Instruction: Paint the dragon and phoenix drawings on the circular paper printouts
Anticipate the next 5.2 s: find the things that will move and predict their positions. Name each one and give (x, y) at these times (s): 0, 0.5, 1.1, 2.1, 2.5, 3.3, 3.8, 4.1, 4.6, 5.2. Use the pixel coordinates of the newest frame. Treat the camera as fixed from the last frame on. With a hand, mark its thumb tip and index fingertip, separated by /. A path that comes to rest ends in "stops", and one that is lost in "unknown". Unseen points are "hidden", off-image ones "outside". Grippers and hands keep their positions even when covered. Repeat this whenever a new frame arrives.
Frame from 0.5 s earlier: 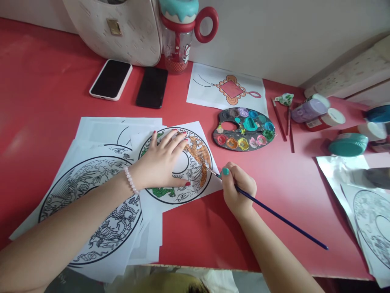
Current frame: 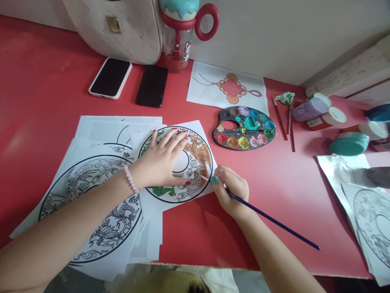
long dark blue paintbrush: (260, 212) (262, 208) (264, 203) (272, 207) (269, 204) (269, 212) (274, 216) (275, 214) (275, 215) (265, 227)
right hand: (215, 176)/(223, 191) (218, 171)/(227, 188) (223, 167)/(229, 183) (225, 168)/(230, 186) (224, 166)/(230, 185) (220, 173)/(227, 191) (222, 175)/(228, 193) (223, 173)/(227, 191) (222, 174)/(228, 192) (213, 184)/(228, 201)

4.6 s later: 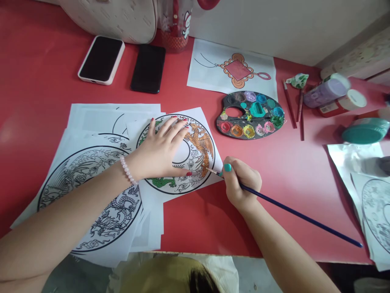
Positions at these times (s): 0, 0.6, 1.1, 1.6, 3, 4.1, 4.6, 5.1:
long dark blue paintbrush: (283, 207) (273, 219) (286, 210) (269, 207) (271, 188) (265, 187) (265, 177) (285, 164)
right hand: (226, 164)/(231, 183) (216, 175)/(232, 193) (222, 168)/(234, 187) (217, 171)/(227, 188) (225, 161)/(232, 179) (223, 162)/(235, 179) (233, 151)/(239, 169) (269, 134)/(255, 145)

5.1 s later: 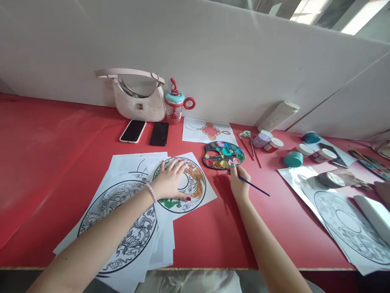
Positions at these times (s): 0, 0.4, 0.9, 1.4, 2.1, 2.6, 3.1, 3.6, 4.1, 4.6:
long dark blue paintbrush: (247, 181) (250, 184) (227, 197) (227, 198) (224, 202) (223, 202) (224, 202) (225, 202) (224, 205) (225, 205)
left hand: (192, 201)/(188, 166) (192, 200)/(187, 166) (190, 186)/(187, 166) (189, 186)/(186, 166) unknown
right hand: (232, 164)/(229, 172) (235, 165)/(229, 176) (209, 186)/(207, 202) (208, 188)/(207, 205) (202, 194)/(202, 210) stops

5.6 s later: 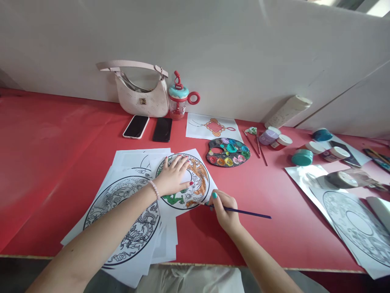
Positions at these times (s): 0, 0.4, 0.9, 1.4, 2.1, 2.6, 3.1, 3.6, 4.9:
long dark blue paintbrush: (235, 211) (237, 212) (241, 208) (236, 214) (264, 179) (252, 167) (247, 192) (239, 212) (233, 220)
right hand: (214, 193)/(211, 209) (217, 193)/(212, 208) (224, 188)/(219, 204) (216, 196)/(212, 211) (243, 161)/(246, 173) (234, 157)/(243, 167) (229, 174)/(233, 190) (221, 193)/(227, 210) (213, 199)/(224, 215)

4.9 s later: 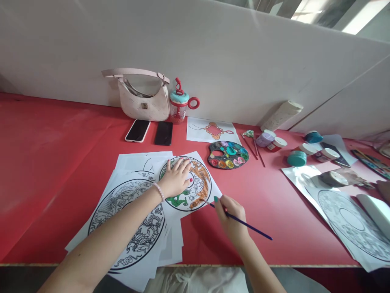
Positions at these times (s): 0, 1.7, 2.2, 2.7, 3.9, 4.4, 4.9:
long dark blue paintbrush: (236, 219) hidden hidden (333, 163) (247, 170) (246, 167) (248, 170)

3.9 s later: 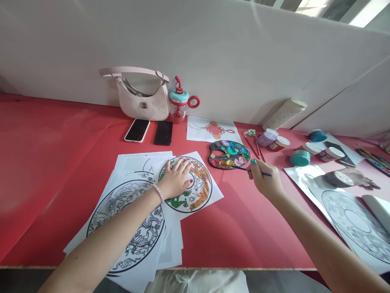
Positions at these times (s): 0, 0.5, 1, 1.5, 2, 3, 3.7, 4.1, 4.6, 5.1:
long dark blue paintbrush: (249, 170) (247, 168) (249, 171) (249, 168) (254, 166) (259, 168) (239, 198) (234, 199) stops
right hand: (250, 160)/(250, 176) (249, 159)/(247, 172) (252, 160)/(248, 173) (253, 159)/(251, 174) (259, 152)/(255, 168) (267, 156)/(260, 171) (248, 190)/(240, 202) (241, 191)/(232, 202) stops

